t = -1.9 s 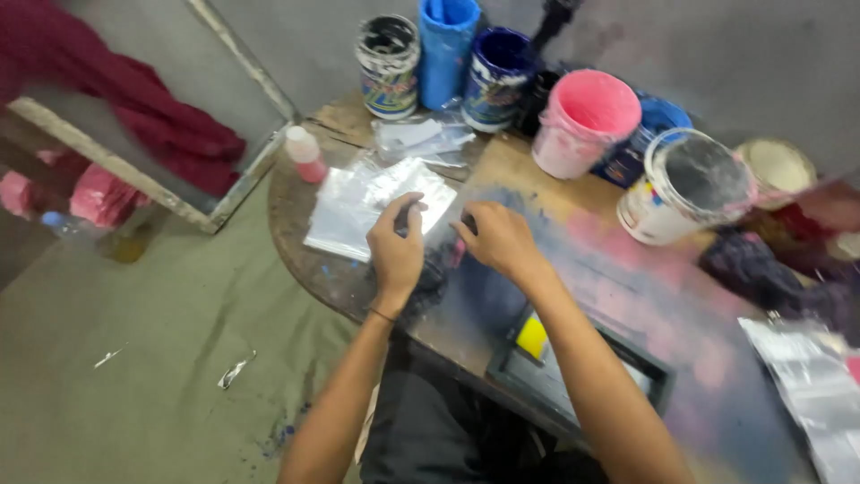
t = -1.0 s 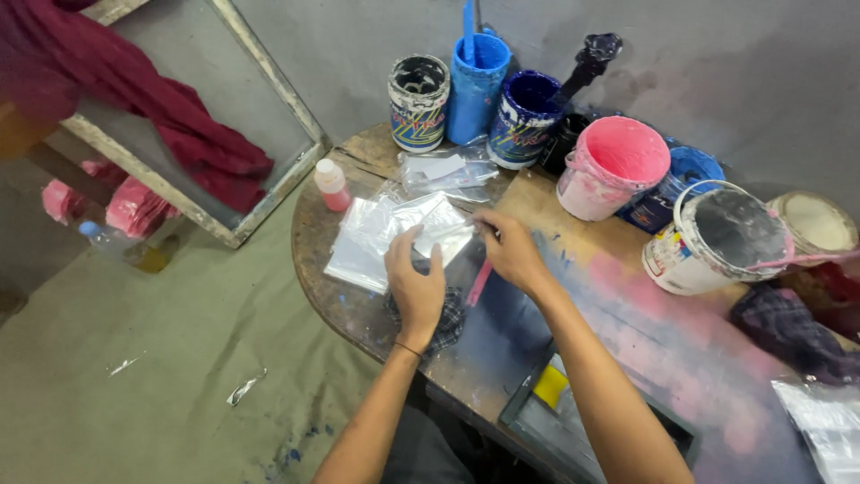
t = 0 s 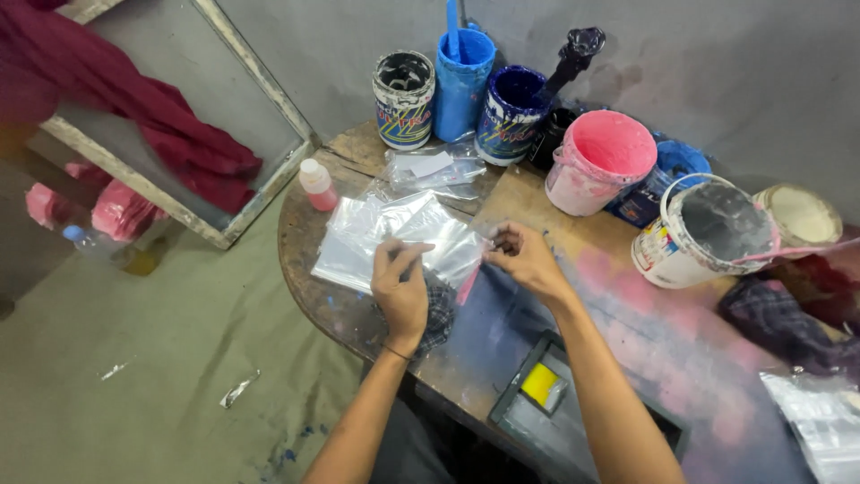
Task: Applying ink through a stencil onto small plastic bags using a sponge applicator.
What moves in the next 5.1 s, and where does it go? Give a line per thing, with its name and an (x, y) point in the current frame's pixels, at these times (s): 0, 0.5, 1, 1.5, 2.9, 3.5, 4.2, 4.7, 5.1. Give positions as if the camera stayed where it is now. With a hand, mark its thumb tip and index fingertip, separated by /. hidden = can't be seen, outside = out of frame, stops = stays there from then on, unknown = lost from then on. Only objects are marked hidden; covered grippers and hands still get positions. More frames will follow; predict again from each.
strip of clear plastic bags: (450, 251) (458, 245) (456, 250) (466, 253) (470, 270) (477, 272) (476, 271) (474, 271) (510, 281)
left hand: (418, 252)/(431, 248) (436, 248)/(426, 227) (458, 258)/(436, 232) (400, 243)/(374, 228) (456, 254)/(457, 252) (477, 266)/(473, 258) (475, 265)/(472, 259) (482, 274)/(482, 258) (490, 273)/(481, 266)
right hand: (480, 259)/(488, 237) (494, 257)/(483, 230) (475, 253)/(474, 233) (518, 246)/(515, 233) (495, 266)/(491, 267) (494, 268)/(489, 270) (498, 267)/(497, 266) (496, 275)/(486, 265) (567, 307)/(560, 293)

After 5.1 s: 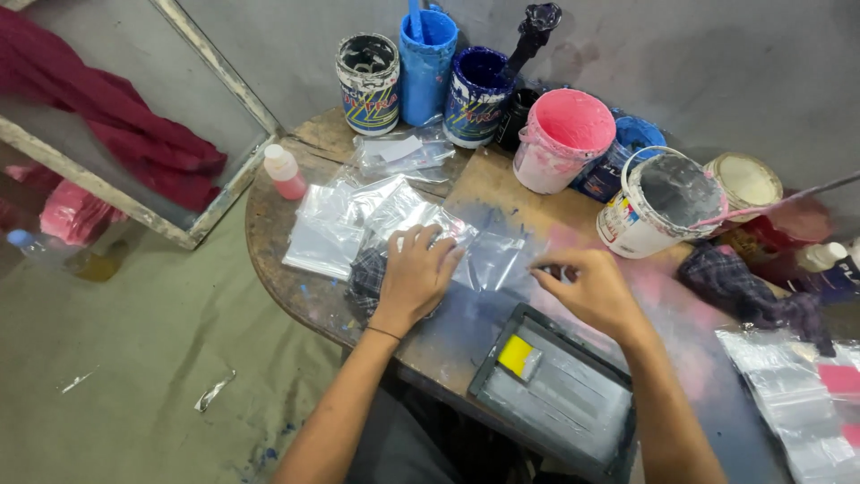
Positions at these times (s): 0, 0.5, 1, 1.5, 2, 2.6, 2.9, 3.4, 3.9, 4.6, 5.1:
strip of clear plastic bags: (481, 258) (513, 268) (537, 279) (560, 291) (569, 300) (589, 304) (591, 309) (596, 310) stops
left hand: (461, 251)/(453, 245) (441, 239)/(425, 224) (444, 244)/(435, 224) (433, 240)/(433, 217) (472, 241)/(479, 230) (512, 256)/(503, 256) (512, 263)/(514, 251) (516, 289)/(531, 268) stops
right hand: (536, 279)/(528, 265) (594, 310)/(587, 297) (625, 324)/(622, 313) (656, 341)/(653, 327) (660, 340)/(667, 310) (674, 351)/(679, 328) (681, 352)/(687, 325) (677, 365)/(683, 330) (632, 370)/(621, 347) (663, 378)/(668, 339) (671, 370)/(676, 337)

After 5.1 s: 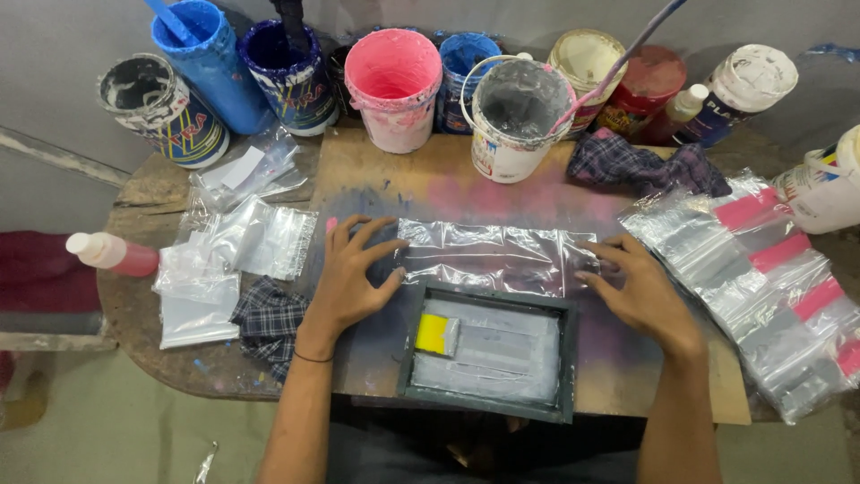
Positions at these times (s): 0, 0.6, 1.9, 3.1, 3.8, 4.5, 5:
strip of clear plastic bags: (496, 258) (472, 250) (461, 267) (488, 272) (494, 276) (495, 290) (495, 290)
small dark-framed stencil screen: (488, 351) (518, 339) (560, 325) (557, 345) (553, 351) (506, 275) (454, 270)
left hand: (403, 273)/(410, 247) (405, 280)/(410, 252) (450, 314)/(454, 295) (394, 278)/(397, 261) (399, 280)/(402, 261) (433, 339)/(428, 324) (378, 320)/(382, 298)
right hand: (581, 282)/(578, 248) (552, 292)/(544, 272) (589, 286)/(581, 268) (585, 303)/(577, 285) (589, 313)/(580, 291) (560, 265)/(565, 253) (507, 267)/(515, 260)

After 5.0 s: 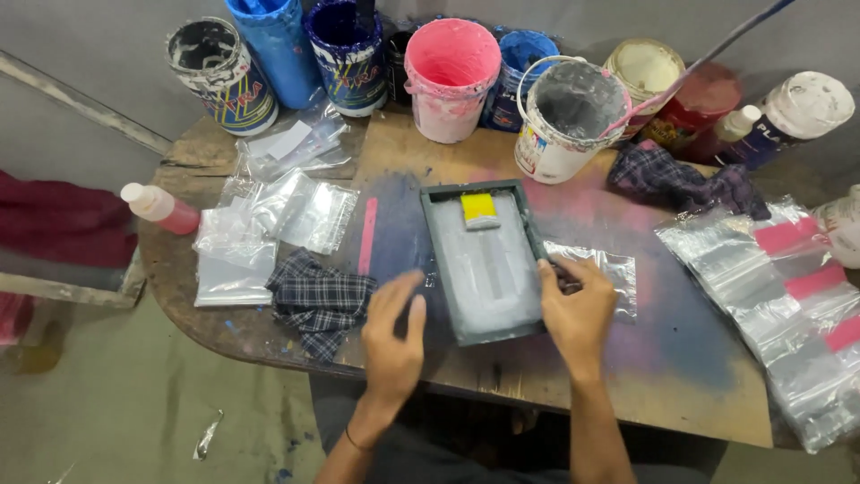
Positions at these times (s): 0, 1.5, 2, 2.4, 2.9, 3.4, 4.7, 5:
small dark-framed stencil screen: (485, 262) (453, 250) stops
yellow sponge applicator: (478, 210) (478, 210) (478, 210) (478, 210) (478, 210) (454, 201) (445, 214) (441, 240)
left hand: (418, 297)/(423, 276) (399, 257)/(401, 243) (399, 257)/(402, 243) (396, 254)/(399, 241) (413, 220)/(416, 199) stops
right hand: (543, 263)/(551, 257) (498, 279)/(509, 262) (501, 276)/(510, 260) (497, 277)/(509, 261) (523, 237)/(522, 226) (480, 200)/(455, 201) (466, 226)/(460, 217) (462, 258)/(452, 247)

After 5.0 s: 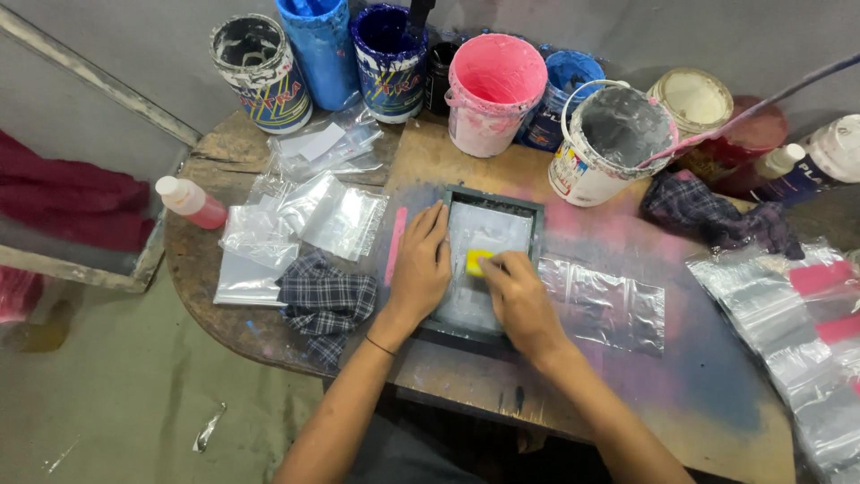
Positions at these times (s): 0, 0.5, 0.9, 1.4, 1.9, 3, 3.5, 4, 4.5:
yellow sponge applicator: (478, 262) (491, 255) (484, 235) (477, 314) (483, 243) (477, 282) (485, 244) (475, 294) (504, 218)
right hand: (488, 276)/(479, 264) (509, 257)/(497, 258) (502, 240)/(490, 237) (497, 317)/(481, 309) (494, 251)/(487, 244) (502, 293)/(483, 285) (495, 248)/(490, 241) (492, 309)/(479, 297) (518, 227)/(510, 217)

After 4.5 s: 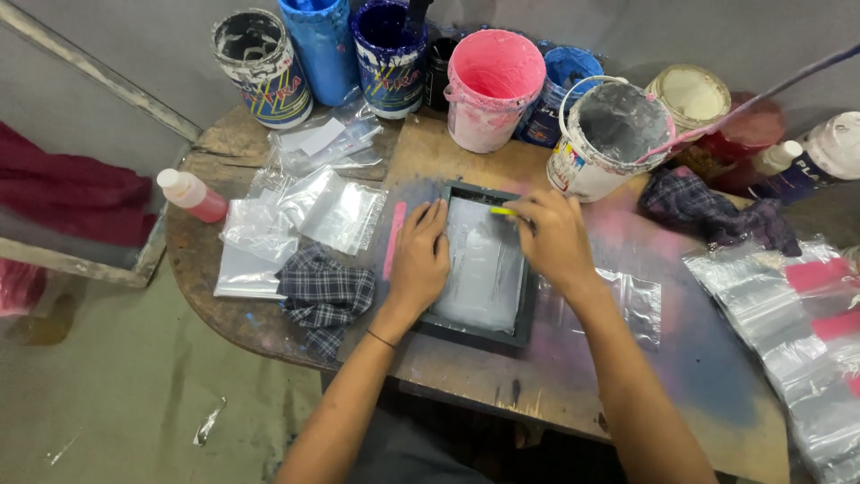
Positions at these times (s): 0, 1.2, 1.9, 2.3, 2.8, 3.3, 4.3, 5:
yellow sponge applicator: (501, 212) (485, 300) (471, 217) (460, 302) (482, 215) (473, 297) (470, 286) (472, 289)
right hand: (516, 221)/(508, 212) (488, 310)/(484, 289) (476, 221)/(472, 216) (474, 301)/(462, 299) (500, 217)/(487, 207) (493, 301)/(475, 293) (489, 290)/(472, 284) (491, 294)/(475, 283)

